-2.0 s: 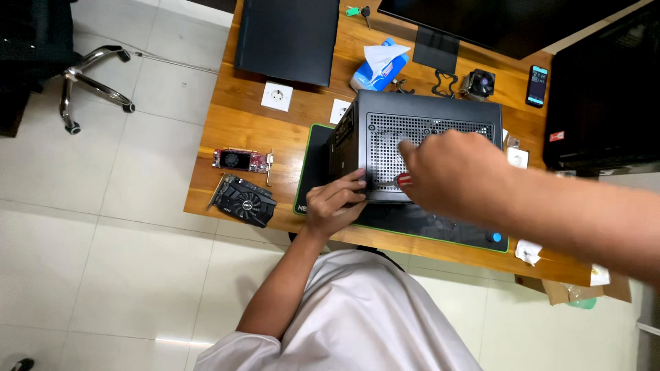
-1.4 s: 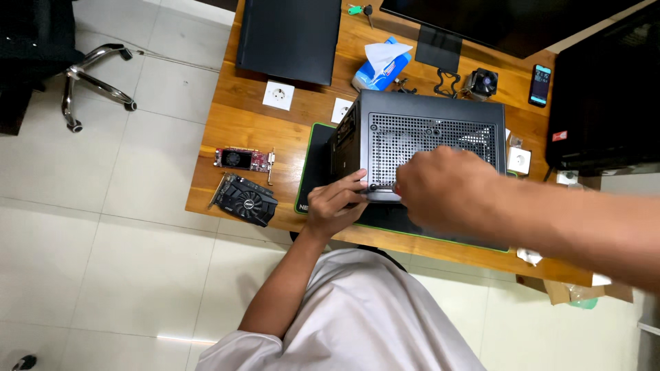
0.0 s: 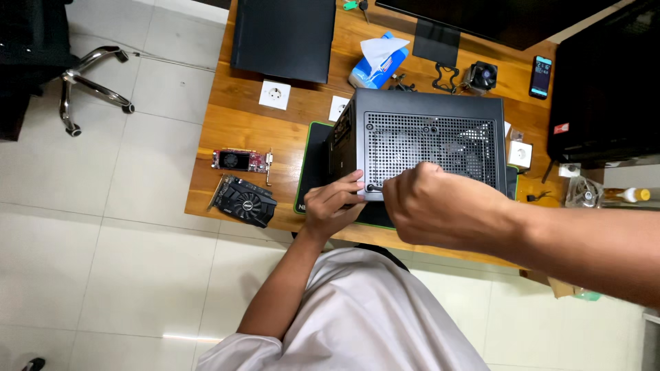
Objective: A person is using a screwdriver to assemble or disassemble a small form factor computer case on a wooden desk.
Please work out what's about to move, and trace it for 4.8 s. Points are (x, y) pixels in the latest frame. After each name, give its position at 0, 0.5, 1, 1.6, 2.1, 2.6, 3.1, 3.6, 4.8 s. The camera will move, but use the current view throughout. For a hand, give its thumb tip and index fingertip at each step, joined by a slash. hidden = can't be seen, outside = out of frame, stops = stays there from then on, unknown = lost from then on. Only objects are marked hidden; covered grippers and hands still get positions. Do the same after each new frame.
red and white handled screwdriver: (381, 188) (405, 184) (396, 185) (382, 187) (396, 183) (384, 185) (389, 185) (394, 184) (381, 190)
right hand: (417, 202)/(426, 203) (416, 191)/(416, 170) (419, 193)/(434, 202) (410, 194)/(429, 202) (404, 182)/(421, 176) (412, 182)/(424, 196) (405, 186)/(402, 182) (402, 173)/(419, 191) (415, 192)/(419, 193)

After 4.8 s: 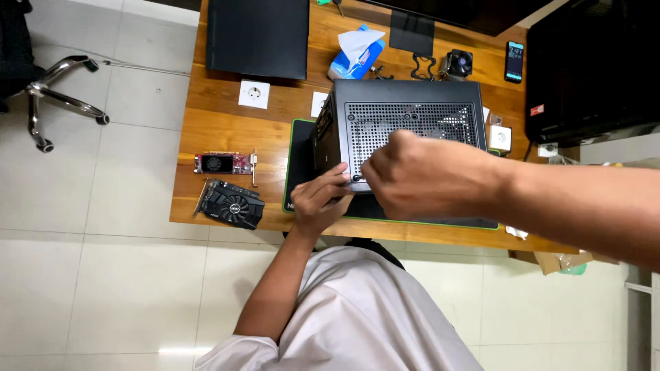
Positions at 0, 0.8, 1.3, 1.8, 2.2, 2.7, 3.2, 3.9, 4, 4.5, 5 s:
black computer case with mesh panel: (399, 135) (395, 134) (402, 128) (407, 130) (409, 132) (412, 134) (390, 132) (372, 136) stops
red and white handled screwdriver: (363, 178) (369, 169) (384, 156) (418, 152) (392, 151) (394, 169) (385, 176) (375, 173) (387, 175) (399, 177) (393, 175)
right hand: (396, 177)/(401, 179) (348, 188)/(362, 181) (340, 176)/(378, 182) (432, 199)/(416, 195) (347, 145)/(363, 163) (360, 183)/(361, 169) (409, 180)/(396, 174) (408, 167)/(379, 161) (411, 180)/(390, 166) (407, 188)/(401, 166) (381, 172)/(411, 195)

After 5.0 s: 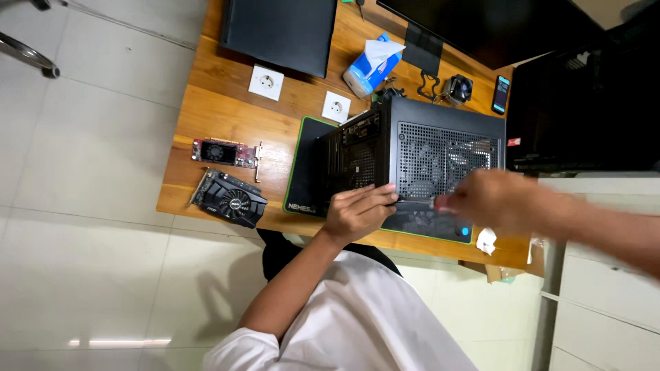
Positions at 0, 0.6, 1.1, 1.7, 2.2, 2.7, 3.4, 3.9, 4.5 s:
black computer case with mesh panel: (412, 155) (412, 155) (422, 158) (437, 164) (423, 158) (420, 159) (407, 160) stops
red and white handled screwdriver: (443, 204) (436, 207) (446, 211) (504, 229) (509, 248) (512, 237) (427, 226) (414, 220) (438, 219)
left hand: (395, 202)/(389, 214) (393, 204)/(389, 214) (397, 202)/(393, 212) (401, 226)/(398, 224) (415, 215)/(417, 225) (452, 212)/(461, 204) (444, 232)/(438, 215) (455, 235)/(450, 219) (433, 218)/(431, 221)
right hand: (434, 200)/(457, 225) (466, 216)/(439, 196) (448, 221)/(455, 213) (512, 244)/(498, 232) (511, 258)/(501, 251) (512, 244)/(502, 239) (424, 231)/(424, 225) (414, 226)/(417, 220) (432, 227)/(431, 221)

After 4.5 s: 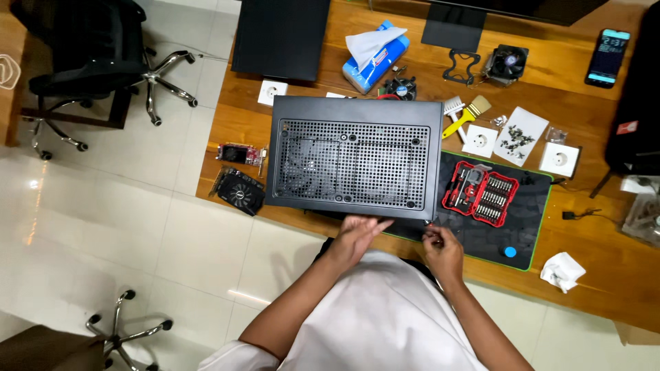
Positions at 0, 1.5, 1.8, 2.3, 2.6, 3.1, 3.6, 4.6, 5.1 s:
black computer case with mesh panel: (354, 159) (356, 158) (356, 158) (356, 159) (356, 161) (349, 159) (332, 161) (349, 161) (344, 161)
left hand: (376, 223)/(372, 226) (391, 208)/(390, 200) (390, 205)/(388, 198) (386, 207)/(387, 202) (384, 210)/(385, 203) (380, 212)/(373, 197) (365, 214)/(357, 200) (378, 205)/(368, 178) (370, 207)/(361, 180)
right hand: (427, 238)/(426, 231) (396, 239)/(401, 203) (396, 232)/(397, 199) (389, 226)/(386, 200) (386, 244)/(387, 216) (432, 240)/(432, 231) (447, 248)/(446, 242) (495, 199)/(495, 195) (483, 181)/(480, 176)

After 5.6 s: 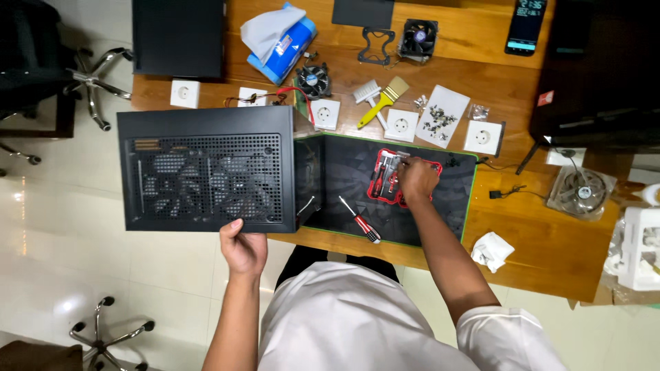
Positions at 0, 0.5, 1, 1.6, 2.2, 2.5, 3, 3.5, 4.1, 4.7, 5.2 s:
black computer case with mesh panel: (217, 170) (219, 171) (249, 164) (245, 164) (244, 164) (246, 163) (235, 160) (234, 165) (220, 173) (219, 171) (214, 172)
left hand: (237, 220)/(233, 191) (247, 217)/(240, 193) (279, 215)/(273, 206) (277, 213)/(273, 204) (275, 214)/(271, 205) (277, 213)/(274, 205) (272, 214)/(268, 206) (271, 213)/(267, 206) (254, 218)/(246, 198) (256, 220)/(252, 197) (249, 223)/(245, 198)
right hand: (403, 167)/(401, 162) (403, 165)/(403, 166) (406, 165)/(408, 170) (401, 165)/(403, 167) (399, 167)/(403, 168) (397, 168)/(403, 168) (398, 163)/(401, 160) (382, 177)/(384, 169) (203, 161)/(201, 155) (198, 157)/(209, 156) (196, 154)/(207, 151)

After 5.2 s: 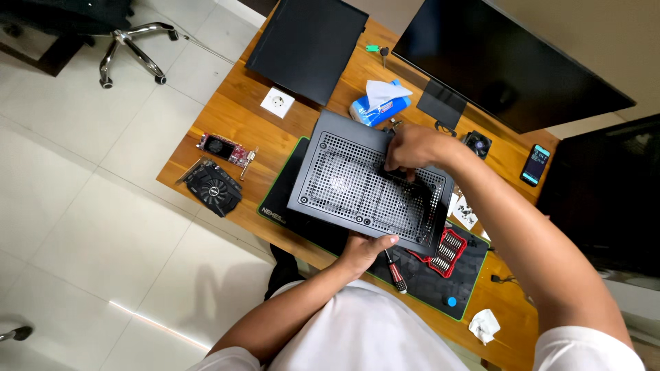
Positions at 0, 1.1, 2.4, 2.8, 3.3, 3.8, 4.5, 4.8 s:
right hand: (388, 167)/(388, 168) (384, 171)/(380, 164) (387, 171)/(387, 167) (386, 170)/(387, 169) (383, 167)/(389, 166) (387, 166)/(391, 170) (431, 265)/(434, 264) (394, 270)/(405, 260)

